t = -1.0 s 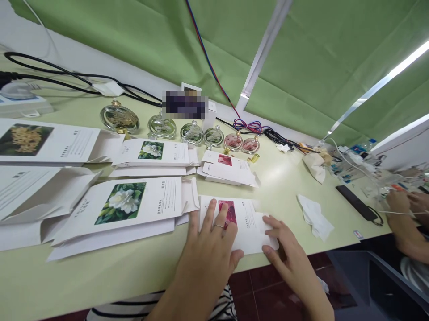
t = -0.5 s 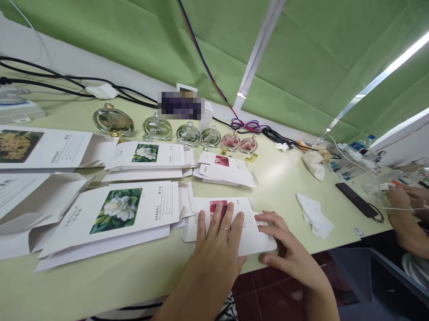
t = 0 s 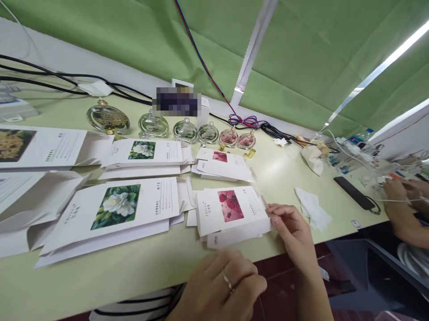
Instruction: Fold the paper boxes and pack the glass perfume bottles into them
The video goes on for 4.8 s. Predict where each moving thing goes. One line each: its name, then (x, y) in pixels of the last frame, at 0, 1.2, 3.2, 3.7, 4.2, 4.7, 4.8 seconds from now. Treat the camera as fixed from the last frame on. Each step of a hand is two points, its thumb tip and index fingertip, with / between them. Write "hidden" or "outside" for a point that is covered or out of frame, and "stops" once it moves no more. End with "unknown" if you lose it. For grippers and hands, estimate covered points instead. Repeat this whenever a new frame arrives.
flat white carton with red rose picture: (232, 212) (228, 211) (223, 200) stops
small white perfume box with white flower picture: (204, 110) (204, 110) (218, 71) (297, 209) (310, 213) (306, 198) (309, 202)
left hand: (245, 279)/(259, 286) (232, 251)/(230, 232) (243, 244)/(242, 216) (227, 229)/(238, 211) (287, 209)/(298, 203) (306, 203)/(305, 190) (309, 201)/(307, 198)
right hand: (275, 216)/(275, 216) (260, 239)/(258, 219) (233, 51)/(232, 59) (314, 211)/(324, 197) (319, 218)/(327, 214) (307, 208)/(305, 198) (308, 209)/(309, 205)

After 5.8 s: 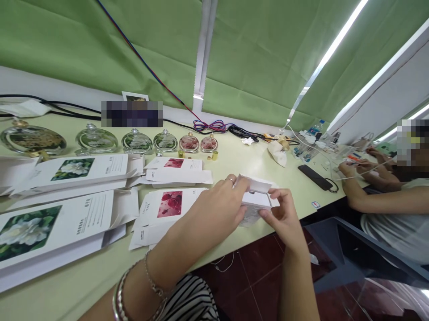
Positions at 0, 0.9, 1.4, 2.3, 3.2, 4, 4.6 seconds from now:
small white perfume box with white flower picture: (255, 202) (238, 218) (230, 211) (252, 189) (271, 166) (229, 171) (229, 171)
white cardboard box insert: hidden hidden hidden (238, 167) (235, 190) (265, 203) (254, 189)
clear round glass perfume bottle with silver cap: hidden hidden hidden (229, 155) (238, 172) (233, 160) (241, 189)
left hand: (240, 205)/(247, 193) (210, 213)/(228, 216) (212, 216)/(216, 216) (222, 142)/(225, 143) (236, 170)/(240, 168) (228, 144)/(231, 141) (246, 198)/(243, 191)
right hand: (258, 208)/(271, 199) (230, 251)/(227, 186) (224, 231)/(228, 187) (234, 200)/(266, 178) (254, 173)/(272, 156) (271, 196)/(269, 187) (243, 180)/(242, 177)

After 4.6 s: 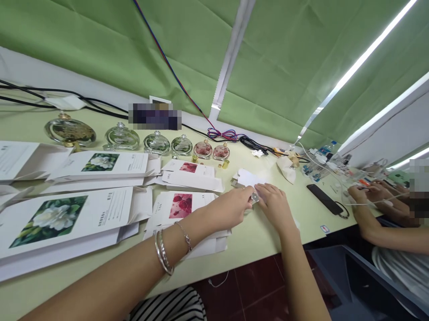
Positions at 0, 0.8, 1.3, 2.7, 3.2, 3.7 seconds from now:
white cardboard box insert: (264, 202) (253, 186) stops
clear round glass perfume bottle with silver cap: (252, 201) (245, 206) (246, 207) (249, 211) (249, 212) (246, 213)
tiny glass sample vial: hidden (379, 147) hidden (228, 165) (235, 167) (234, 166)
right hand: (254, 192)/(253, 188) (354, 142)/(345, 146) (229, 163)/(230, 159) (277, 139)/(277, 135) (237, 168)/(238, 166) (246, 202)/(247, 205)

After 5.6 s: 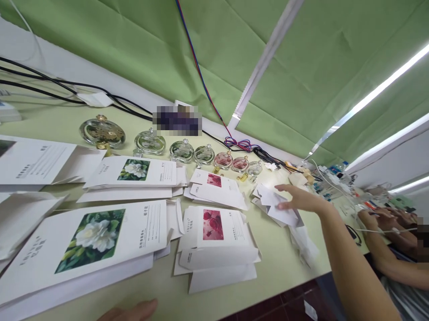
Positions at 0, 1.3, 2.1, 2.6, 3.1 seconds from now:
small white perfume box with white flower picture: (260, 196) (266, 198) (372, 188) (315, 222) (319, 216)
white cardboard box insert: (279, 205) hidden (290, 191) (281, 220) (284, 223)
right hand: (276, 204)/(274, 188) (268, 205)/(270, 192) (343, 189)/(361, 184) (341, 223)/(314, 213) (363, 237)/(309, 198)

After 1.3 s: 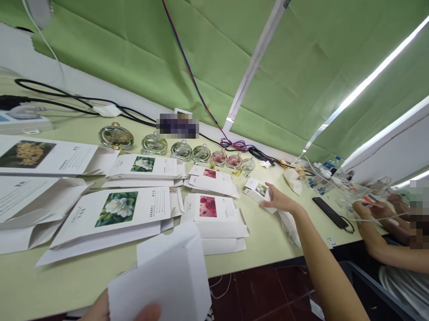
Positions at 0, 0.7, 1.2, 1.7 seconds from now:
small white perfume box with white flower picture: (258, 191) (347, 174) (303, 207) (302, 199)
white cardboard box insert: hidden (270, 177) (267, 205) (265, 202)
right hand: (260, 196)/(261, 185) (321, 176)/(337, 171) (318, 204)/(298, 199) (324, 207)/(288, 184)

